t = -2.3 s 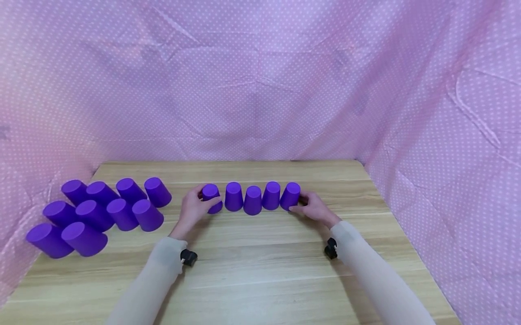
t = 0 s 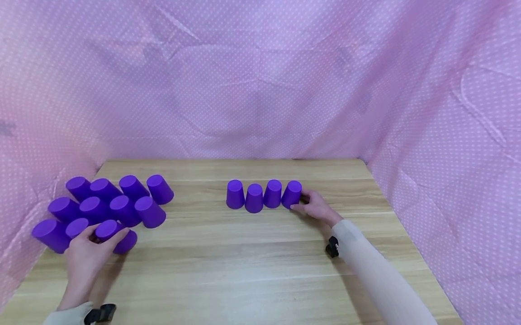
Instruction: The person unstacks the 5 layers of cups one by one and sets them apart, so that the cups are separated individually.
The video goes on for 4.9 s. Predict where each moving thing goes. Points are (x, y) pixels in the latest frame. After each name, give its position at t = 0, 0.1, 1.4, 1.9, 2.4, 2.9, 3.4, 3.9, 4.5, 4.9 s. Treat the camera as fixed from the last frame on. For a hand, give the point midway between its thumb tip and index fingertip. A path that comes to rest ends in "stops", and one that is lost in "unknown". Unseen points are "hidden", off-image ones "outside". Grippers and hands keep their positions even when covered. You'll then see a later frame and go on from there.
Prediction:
purple plastic cup: (235, 194) (235, 194) (235, 194) (235, 194) (236, 194) (221, 204) (197, 217) (172, 224) (150, 232) (143, 233)
left hand: (111, 231) (111, 230) (203, 194) (230, 188) (234, 189) (219, 198) (193, 212) (165, 216) (143, 226) (136, 228)

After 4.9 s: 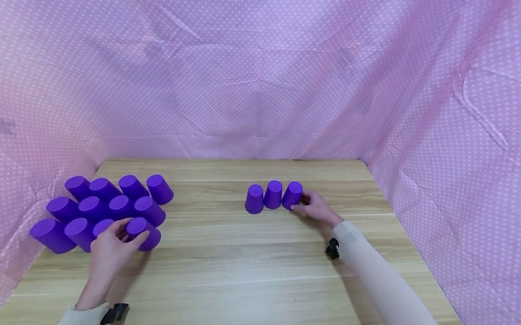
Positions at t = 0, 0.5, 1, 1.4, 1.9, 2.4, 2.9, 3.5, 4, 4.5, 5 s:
purple plastic cup: (255, 199) (255, 199) (255, 199) (255, 199) (255, 199) (255, 199) (255, 199) (239, 195) (211, 188) (192, 185) (187, 186)
left hand: (136, 228) (143, 211) (174, 206) (193, 199) (228, 194) (248, 193) (256, 195) (237, 188) (207, 182) (187, 179) (180, 181)

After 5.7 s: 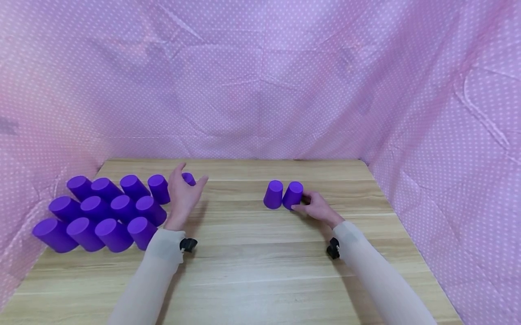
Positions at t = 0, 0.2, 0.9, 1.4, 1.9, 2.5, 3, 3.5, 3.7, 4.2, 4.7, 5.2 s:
purple plastic cup: (274, 195) (274, 195) (274, 195) (274, 194) (269, 194) (229, 196) (196, 202) (189, 205) stops
purple plastic cup: (293, 195) (293, 195) (293, 195) (293, 195) (293, 195) (293, 195) (293, 195) (293, 195) (293, 195) (293, 195) (293, 195) (263, 204)
left hand: (191, 170) (204, 171) (259, 192) (275, 193) (269, 192) (227, 194) (192, 201) (184, 204) stops
right hand: (292, 202) (292, 201) (291, 201) (291, 201) (290, 202) (291, 202) (290, 203) (291, 201) (291, 201) (290, 201) (290, 200) (260, 210)

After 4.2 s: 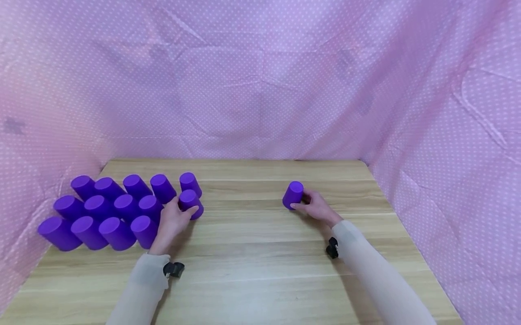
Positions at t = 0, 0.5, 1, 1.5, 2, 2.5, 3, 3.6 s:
purple plastic cup: (293, 195) (294, 194) (264, 203) (223, 219) (208, 227) (201, 229) (198, 229) hidden
right hand: (291, 201) (291, 200) (261, 210) (219, 224) (205, 232) (196, 234) (194, 234) unknown

